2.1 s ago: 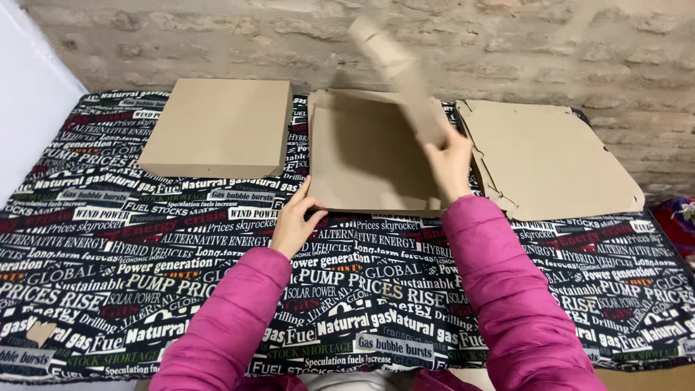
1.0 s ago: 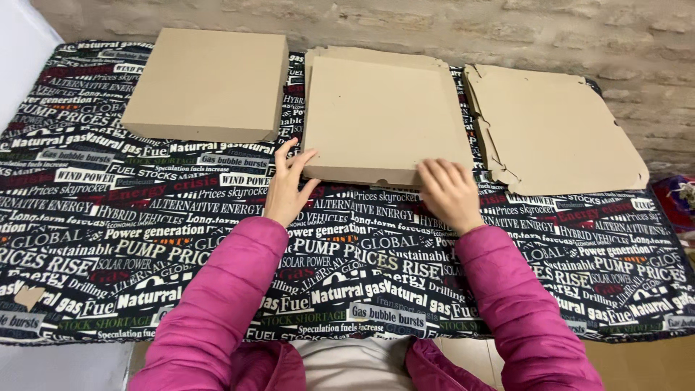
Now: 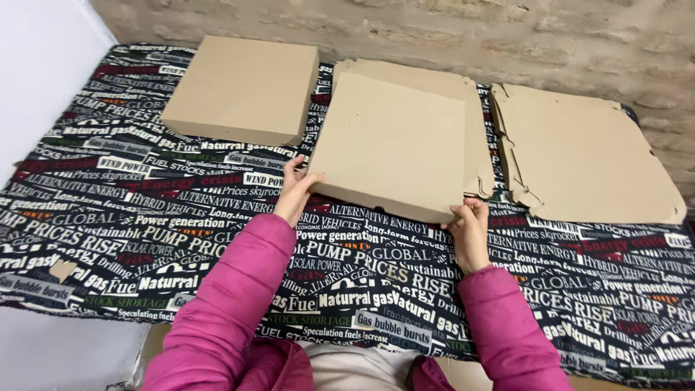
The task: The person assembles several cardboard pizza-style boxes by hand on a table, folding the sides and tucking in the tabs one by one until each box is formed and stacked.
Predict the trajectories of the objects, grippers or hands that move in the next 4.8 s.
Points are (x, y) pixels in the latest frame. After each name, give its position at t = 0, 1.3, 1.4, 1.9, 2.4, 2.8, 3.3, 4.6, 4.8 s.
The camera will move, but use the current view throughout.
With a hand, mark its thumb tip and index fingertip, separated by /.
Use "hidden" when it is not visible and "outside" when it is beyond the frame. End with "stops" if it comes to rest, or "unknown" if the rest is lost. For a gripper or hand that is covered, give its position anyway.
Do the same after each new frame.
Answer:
cardboard pizza box lid: (391, 143) (234, 74) (235, 78) (240, 73) (231, 100) stops
cardboard pizza box base: hidden (412, 125) (412, 125) (412, 125) (412, 125) (411, 122) (413, 74) (402, 150) (401, 151)
left hand: (322, 173)/(298, 156) (249, 112)/(193, 115) (265, 120)/(209, 107) (284, 148)/(259, 107) (322, 165)/(303, 137) (377, 180)/(378, 162) (341, 128)/(350, 116) (319, 205)/(331, 189) (328, 207)/(328, 202)
right hand: (454, 205)/(469, 199) (435, 212)/(449, 191) (432, 214)/(446, 191) (426, 216)/(439, 194) (425, 218)/(434, 198) (422, 224)/(426, 198) (419, 225)/(425, 201) (404, 211)/(403, 209) (407, 212)/(406, 208)

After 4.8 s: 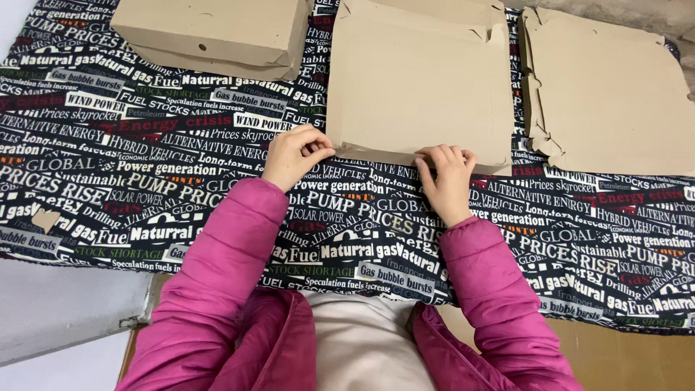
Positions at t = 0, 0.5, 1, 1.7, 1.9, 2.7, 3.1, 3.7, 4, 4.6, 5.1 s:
cardboard pizza box base: (420, 87) (434, 86) (421, 82) (433, 106) (432, 94) (424, 82) (421, 82) (423, 86) (404, 78) (434, 97) (431, 90)
left hand: (332, 153)/(332, 148) (353, 141)/(355, 142) (350, 146)/(340, 116) (380, 196)/(376, 164) (364, 162)/(362, 161) (339, 133)/(343, 134) (335, 131)/(333, 133) (337, 132)/(332, 136) (320, 122)/(318, 114) (372, 182)/(387, 135) (362, 162)/(365, 160)
right hand: (419, 160)/(418, 156) (424, 162)/(424, 162) (435, 170)/(441, 165) (382, 182)/(389, 143) (381, 205)/(385, 151) (424, 157)/(423, 148) (423, 155)/(424, 154) (412, 158)/(414, 159) (442, 167)/(450, 156) (379, 169)/(378, 164) (388, 179)/(387, 165)

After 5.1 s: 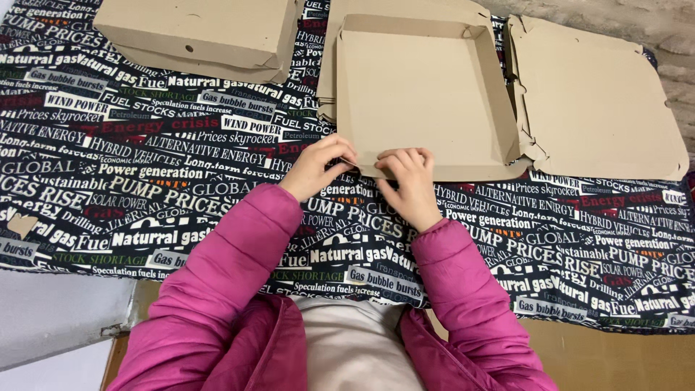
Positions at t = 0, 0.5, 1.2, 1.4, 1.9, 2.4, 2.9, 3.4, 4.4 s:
cardboard pizza box base: (421, 96) (423, 93) (422, 87) (413, 88) (411, 84) (414, 88) (422, 91) (424, 93) (431, 77)
left hand: (353, 166)/(356, 164) (352, 160)/(355, 160) (339, 144)/(339, 143) (334, 141)/(332, 142) (319, 126)/(318, 127) (322, 132)/(314, 120) (366, 195)/(365, 130) (366, 170)/(362, 167) (351, 136)/(345, 132)
right hand: (379, 183)/(378, 168) (389, 162)/(390, 164) (423, 163)/(425, 159) (408, 165)/(409, 163) (435, 172)/(440, 164) (435, 174)/(444, 168) (371, 172)/(370, 162) (408, 178)/(405, 168) (450, 159)/(460, 143)

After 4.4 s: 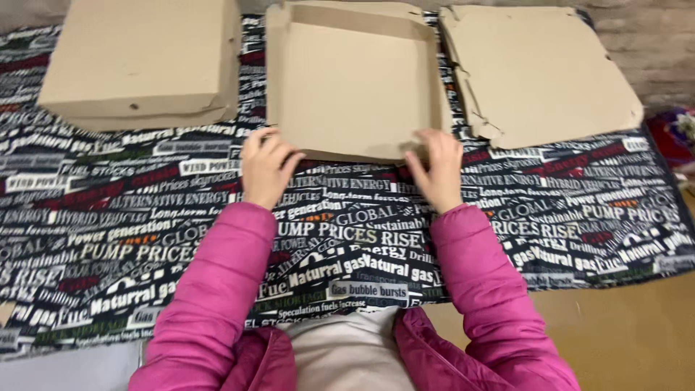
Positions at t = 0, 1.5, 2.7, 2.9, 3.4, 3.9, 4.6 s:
cardboard pizza box base: (361, 85) (332, 27) stops
cardboard pizza box lid: (538, 74) (537, 90) (357, 134) (361, 136) (355, 123) stops
left hand: (305, 155)/(298, 153) (275, 150)/(258, 123) (282, 171)/(268, 137) (284, 179)/(253, 134) (298, 228)/(295, 228) (291, 213)/(291, 214) (282, 202)/(281, 202)
right hand: (403, 157)/(409, 139) (552, 165)/(568, 178) (404, 208)/(388, 197) (379, 219)/(368, 210) (372, 206)/(375, 205) (372, 201)/(376, 203) (358, 202)/(360, 203)

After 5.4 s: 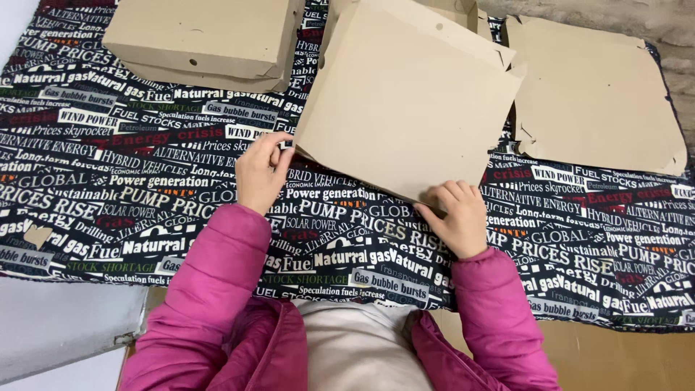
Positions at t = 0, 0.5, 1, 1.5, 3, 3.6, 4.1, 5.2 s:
cardboard pizza box lid: (407, 100) (419, 109) (421, 98) (421, 95) (396, 97) (414, 94) (419, 89) (410, 94)
left hand: (293, 149)/(295, 144) (371, 196)/(372, 154) (365, 186)/(362, 182) (359, 173)/(362, 172) (333, 161)/(318, 111) (364, 182)/(358, 180) (364, 182)/(361, 182) (363, 186)/(364, 165)
right hand: (416, 203)/(427, 197) (372, 177)/(376, 182) (385, 209)/(380, 171) (413, 169)/(414, 167) (452, 174)/(444, 169) (402, 175)/(406, 174) (410, 170)/(415, 172) (511, 171)/(495, 140)

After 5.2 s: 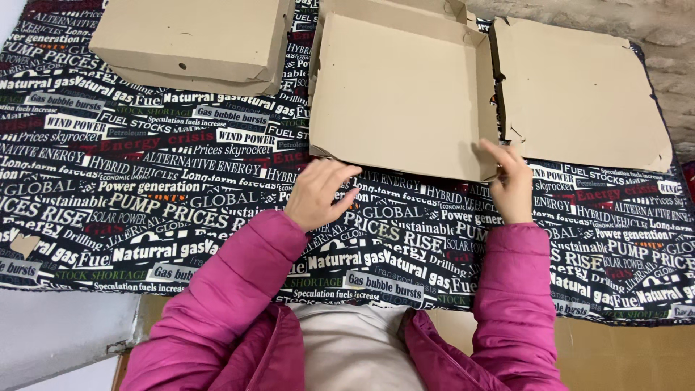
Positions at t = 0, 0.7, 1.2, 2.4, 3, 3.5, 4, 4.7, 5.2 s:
cardboard pizza box base: outside outside outside outside outside (396, 36) (392, 81) (363, 87) (324, 155)
cardboard pizza box lid: (402, 96) (391, 93) (392, 91) (409, 95) (422, 105) (538, 108) (607, 62) (458, 29) (381, 78)
left hand: (357, 187)/(357, 166) (363, 190)/(359, 143) (353, 178)/(349, 178) (358, 185)/(352, 167) (356, 177)/(348, 179) (331, 102)/(325, 59) (315, 151)/(307, 153) (318, 156)/(309, 152) (323, 156)/(300, 127)
right hand: (502, 170)/(486, 140) (392, 189)/(382, 181) (406, 172)/(400, 167) (410, 169)/(424, 168) (455, 162)/(461, 165) (541, 164)/(538, 167) (590, 117)/(609, 134) (471, 101)/(475, 81) (384, 148)/(368, 116)

